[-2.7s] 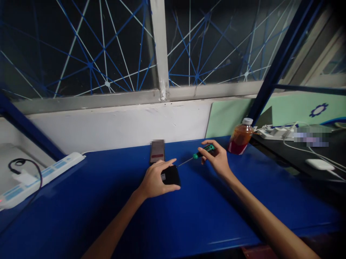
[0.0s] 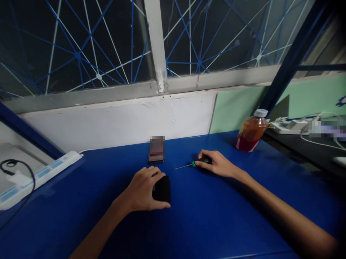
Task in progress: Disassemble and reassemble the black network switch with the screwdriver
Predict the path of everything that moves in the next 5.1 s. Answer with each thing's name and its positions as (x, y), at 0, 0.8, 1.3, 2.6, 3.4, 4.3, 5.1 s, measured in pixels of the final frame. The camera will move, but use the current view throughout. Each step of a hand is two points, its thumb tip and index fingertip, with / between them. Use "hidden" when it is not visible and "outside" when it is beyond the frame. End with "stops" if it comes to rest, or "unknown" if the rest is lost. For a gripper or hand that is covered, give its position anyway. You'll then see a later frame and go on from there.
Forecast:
black network switch: (152, 190) (136, 174) (137, 183) (139, 181) (150, 181) (150, 181) (152, 183)
green and black screwdriver: (194, 164) (182, 173) (185, 169) (199, 153) (190, 166) stops
left hand: (170, 208)/(169, 177) (150, 179)/(150, 162) (152, 196)/(155, 169) (152, 192)/(157, 169) (168, 191)/(168, 167) (169, 192)/(168, 166) (169, 195)/(170, 169)
right hand: (197, 163)/(200, 162) (186, 174)/(190, 171) (189, 169)/(194, 168) (203, 153)/(208, 153) (194, 165)/(195, 167) (193, 165)/(196, 167) (194, 165)/(194, 164)

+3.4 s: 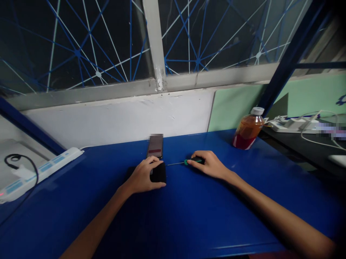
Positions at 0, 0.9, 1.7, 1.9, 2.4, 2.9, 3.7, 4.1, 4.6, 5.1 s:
left hand: (165, 185)/(165, 163) (165, 187)/(165, 162) (166, 189)/(167, 165) (165, 191)/(167, 165) (166, 193)/(168, 165) (167, 192)/(167, 165) stops
right hand: (190, 161)/(192, 163) (189, 161)/(192, 163) (190, 161)/(190, 160) (190, 161)/(191, 159) (192, 164)/(193, 157) (192, 160)/(198, 165) (194, 167)/(197, 166) (194, 166)/(198, 163) (194, 169)/(197, 163) (191, 169)/(194, 163)

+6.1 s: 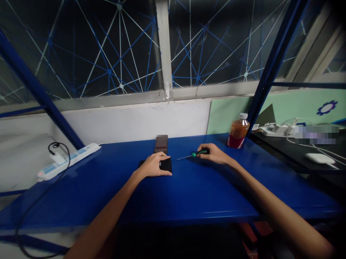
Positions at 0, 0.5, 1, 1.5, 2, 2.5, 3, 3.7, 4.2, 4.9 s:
left hand: (172, 175)/(172, 157) (172, 173)/(172, 157) (175, 166)/(176, 164) (174, 162)/(176, 163) (174, 161)/(175, 161) (174, 160)/(175, 160) (174, 160)/(175, 160) (170, 175)/(172, 149) (168, 165)/(169, 146) (169, 165)/(169, 146)

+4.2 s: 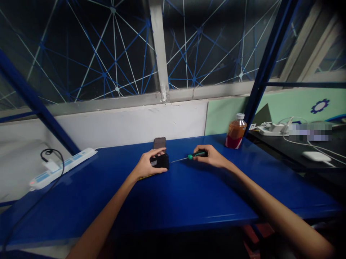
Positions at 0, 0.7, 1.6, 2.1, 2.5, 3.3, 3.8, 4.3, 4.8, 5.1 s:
right hand: (195, 158)/(195, 157) (194, 161)/(195, 158) (193, 153)/(195, 155) (193, 153)/(197, 157) (194, 151)/(199, 158) (194, 155)/(197, 153) (195, 156)/(197, 149) (197, 156)/(196, 147) (195, 152)/(195, 147) (195, 153)/(196, 146)

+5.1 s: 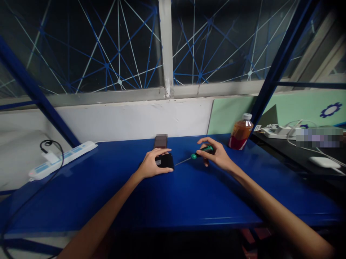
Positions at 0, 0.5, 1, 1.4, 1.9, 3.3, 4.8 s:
left hand: (172, 170)/(172, 151) (172, 169)/(172, 151) (172, 168)/(171, 150) (171, 169)/(172, 151) (172, 170)/(172, 151) (175, 178)/(177, 157) (181, 176)/(179, 161)
right hand: (198, 152)/(199, 145) (198, 152)/(200, 148) (198, 153)/(203, 148) (198, 155)/(201, 148) (198, 156)/(199, 146) (199, 150)/(203, 159) (195, 163)/(202, 165)

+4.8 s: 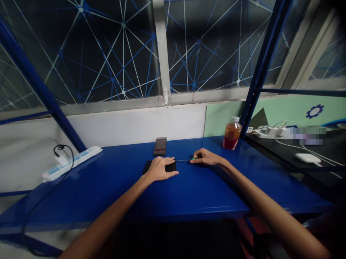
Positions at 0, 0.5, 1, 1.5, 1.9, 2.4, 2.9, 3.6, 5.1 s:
left hand: (178, 173)/(177, 161) (179, 173)/(178, 161) (182, 175)/(182, 160) (182, 174)/(182, 154) (181, 176)/(181, 155) (182, 175)/(180, 158) stops

